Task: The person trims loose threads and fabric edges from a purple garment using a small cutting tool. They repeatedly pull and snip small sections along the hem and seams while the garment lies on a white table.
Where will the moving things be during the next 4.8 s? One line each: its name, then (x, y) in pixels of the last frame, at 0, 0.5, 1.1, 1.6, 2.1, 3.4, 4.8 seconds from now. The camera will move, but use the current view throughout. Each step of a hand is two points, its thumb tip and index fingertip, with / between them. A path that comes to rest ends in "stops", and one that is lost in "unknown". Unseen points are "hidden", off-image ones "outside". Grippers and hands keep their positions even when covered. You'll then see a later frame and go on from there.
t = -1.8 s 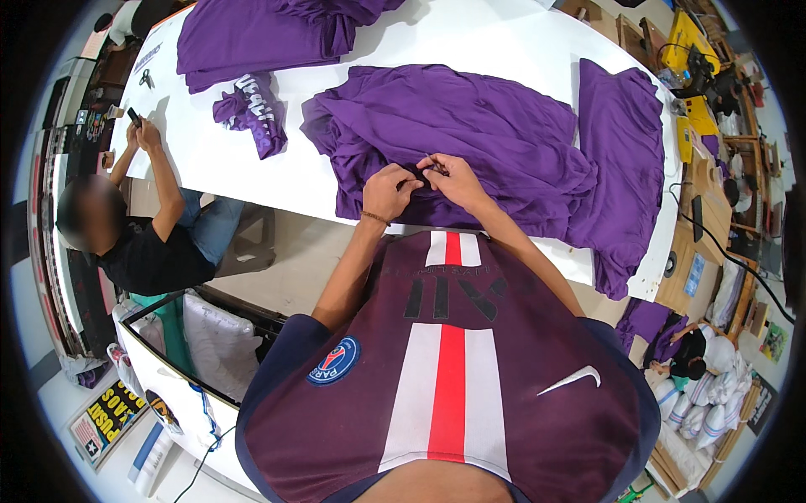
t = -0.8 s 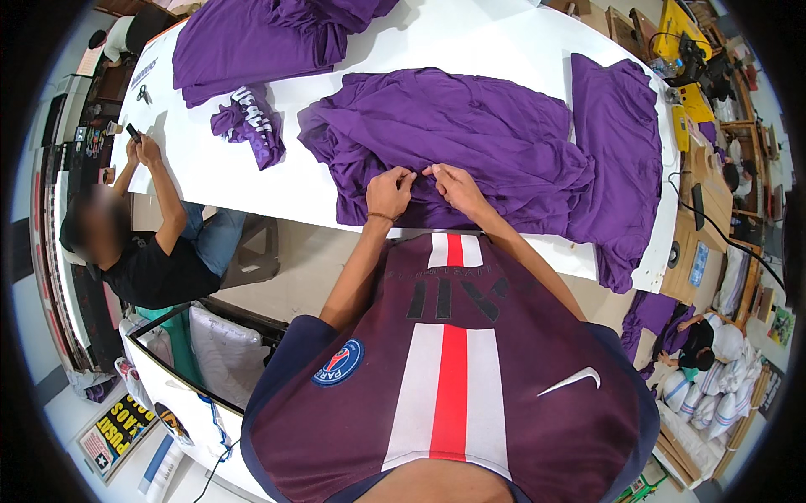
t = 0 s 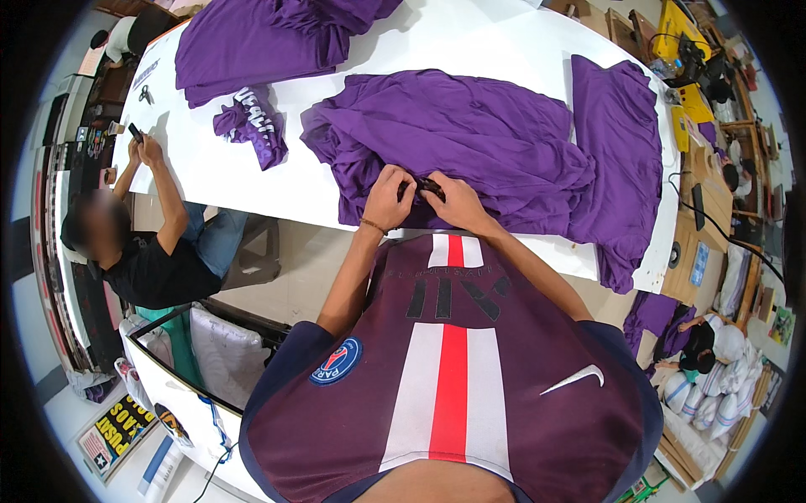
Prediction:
black and red thread snips: (431, 186) (423, 185) (486, 159) (530, 176) (522, 190) (490, 201) (499, 177)
left hand: (412, 184)/(409, 180) (411, 184)/(408, 179) (381, 228)/(381, 229) (361, 257)/(366, 250) (486, 193)/(487, 183) (477, 199)/(475, 194) (429, 189)/(422, 174)
right hand: (427, 191)/(433, 185) (420, 189)/(430, 186) (472, 158)/(475, 160) (518, 175)/(518, 176) (510, 193)/(512, 187) (488, 207)/(496, 204) (493, 181)/(500, 169)

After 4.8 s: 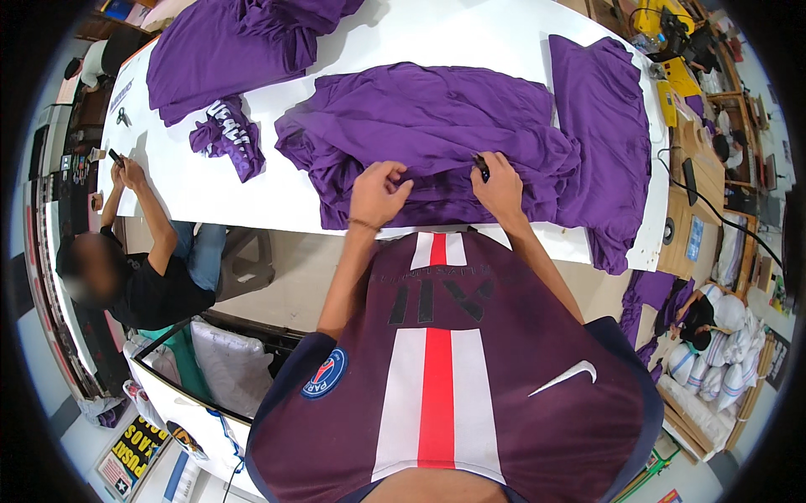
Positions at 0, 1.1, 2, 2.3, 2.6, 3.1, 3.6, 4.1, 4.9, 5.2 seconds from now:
black and red thread snips: (482, 167) (499, 151) (485, 162) (480, 160) (485, 161) (486, 159) (487, 157) (484, 157) (469, 184) (470, 177)
left hand: (410, 186)/(402, 171) (392, 131)/(384, 132) (461, 181)/(455, 174) (460, 161)/(459, 168) (458, 170)/(460, 177) (459, 182)/(457, 178) (467, 175)/(461, 158) (471, 168)/(468, 160) (458, 162)/(457, 164) (456, 167)/(457, 167)
right hand: (476, 171)/(483, 159) (484, 155)/(484, 151) (473, 168)/(475, 175) (473, 167)/(474, 173) (472, 166)/(476, 175) (473, 165)/(474, 170) (475, 160)/(475, 171) (475, 160)/(472, 171) (477, 169)/(467, 198) (474, 164)/(468, 192)

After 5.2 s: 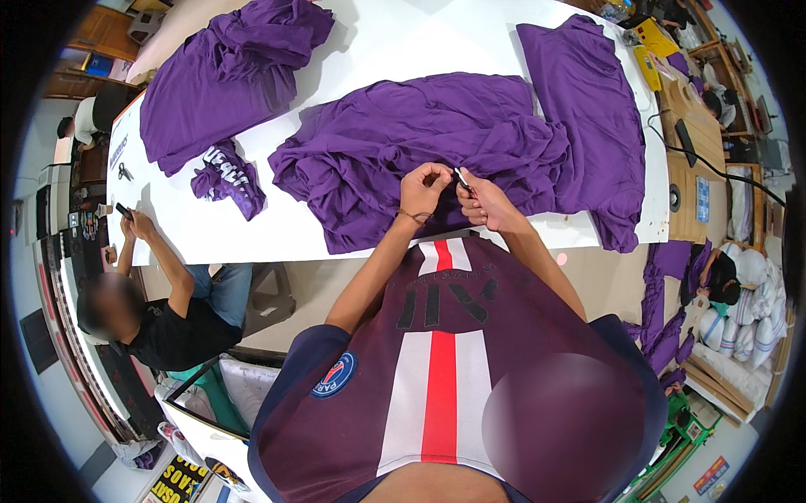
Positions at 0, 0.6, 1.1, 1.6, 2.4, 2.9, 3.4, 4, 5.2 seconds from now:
black and red thread snips: (462, 181) (466, 163) (467, 147) (468, 147) (475, 152) (457, 190) (451, 189) (448, 190) (453, 164)
left hand: (448, 174)/(449, 174) (357, 259)/(355, 257) (381, 249)/(381, 239) (448, 166)/(439, 159) (437, 170)/(436, 171) (435, 176)/(435, 173) (425, 187)/(423, 187) (423, 191)/(422, 191) (342, 275)/(345, 272)
right hand: (464, 168)/(463, 196) (449, 168)/(456, 162) (458, 159)/(452, 158) (458, 159)/(451, 157) (461, 162)/(456, 158) (457, 171)/(448, 200) (450, 172)/(446, 200) (444, 173)/(448, 200) (437, 179)/(447, 167)

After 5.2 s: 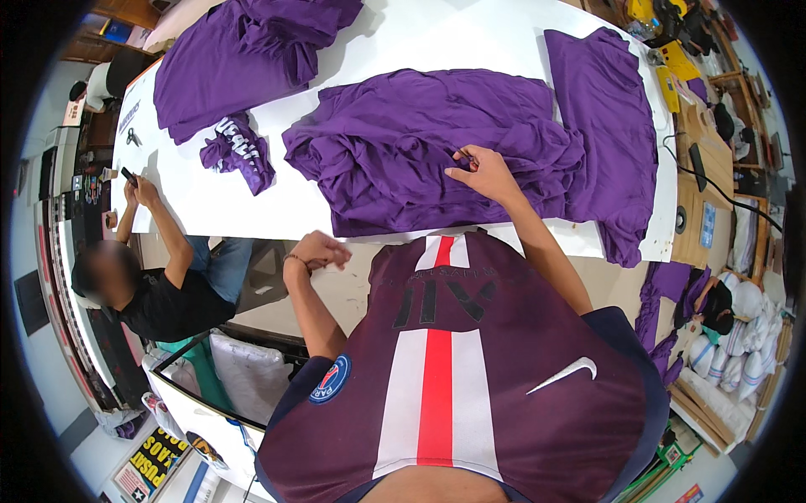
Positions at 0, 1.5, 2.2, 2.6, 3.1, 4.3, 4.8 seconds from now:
black and red thread snips: (469, 160) (423, 171) (435, 167) (503, 143) (502, 147) (491, 193) (475, 188)
left hand: (345, 258)/(348, 256) (400, 165)/(400, 158) (393, 194)/(393, 189) (320, 271)/(326, 259) (455, 184)/(454, 164) (461, 184)/(457, 180) (460, 185)/(455, 180)
right hand: (452, 172)/(463, 162) (421, 154)/(425, 186) (432, 149)/(431, 177) (478, 146)/(485, 150) (481, 152)/(490, 158) (484, 172)/(482, 202) (468, 172)/(472, 201)

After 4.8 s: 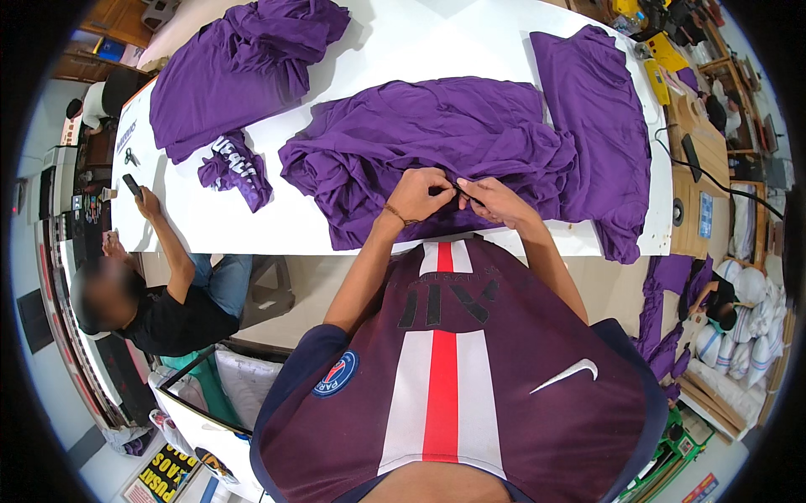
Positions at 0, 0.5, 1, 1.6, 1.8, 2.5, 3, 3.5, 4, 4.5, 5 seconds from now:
black and red thread snips: (469, 195) (491, 164) (470, 177) (504, 141) (503, 129) (481, 151) (485, 161) (503, 145) (509, 148) (514, 147) (496, 183)
left hand: (453, 193)/(448, 188) (425, 216)/(423, 210) (309, 279)/(302, 278) (292, 315)/(294, 320) (316, 323)/(316, 322) (376, 140)/(365, 137) (388, 141)/(389, 145) (355, 145)/(360, 146) (355, 146)/(361, 143) (357, 147)/(362, 144) (370, 205)/(366, 202)
right hand: (460, 180)/(466, 208) (474, 163)/(477, 176) (452, 190)/(466, 175) (486, 140)/(488, 140) (486, 127)/(487, 129) (463, 155)/(487, 149) (480, 166)/(489, 157) (489, 141)/(490, 141) (500, 133)/(498, 136) (500, 137)/(496, 137) (491, 189)/(490, 177)

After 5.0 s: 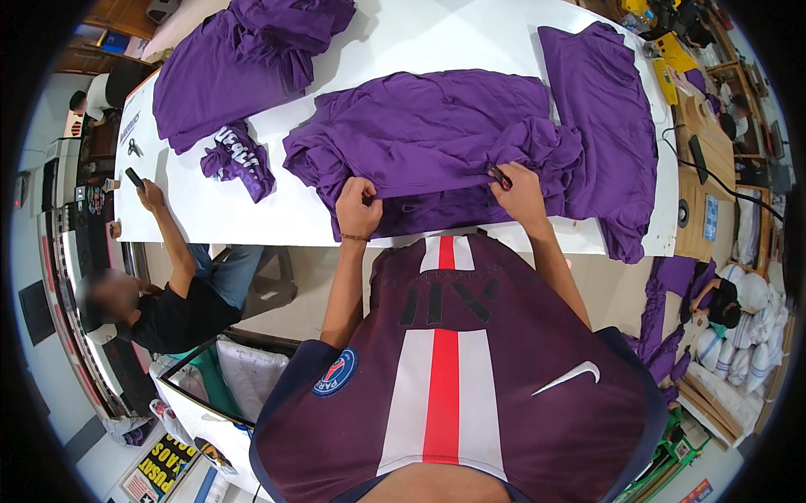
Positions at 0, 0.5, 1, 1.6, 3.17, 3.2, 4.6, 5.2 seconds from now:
black and red thread snips: (501, 177) (518, 168) (501, 122) (505, 118) (551, 159) (549, 159) (434, 142) (434, 145)
left hand: (373, 196)/(369, 193) (369, 186)/(366, 179) (392, 143)/(392, 128) (385, 136)/(380, 125) (386, 144)/(387, 135) (382, 155)/(384, 145) (394, 165)/(389, 152) (399, 165)/(394, 161)
right hand: (496, 183)/(496, 171) (500, 167)/(510, 170) (482, 117)/(488, 119) (492, 114)/(494, 117) (532, 156)/(533, 151) (532, 161)/(533, 155) (424, 151)/(418, 140) (418, 145)/(418, 148)

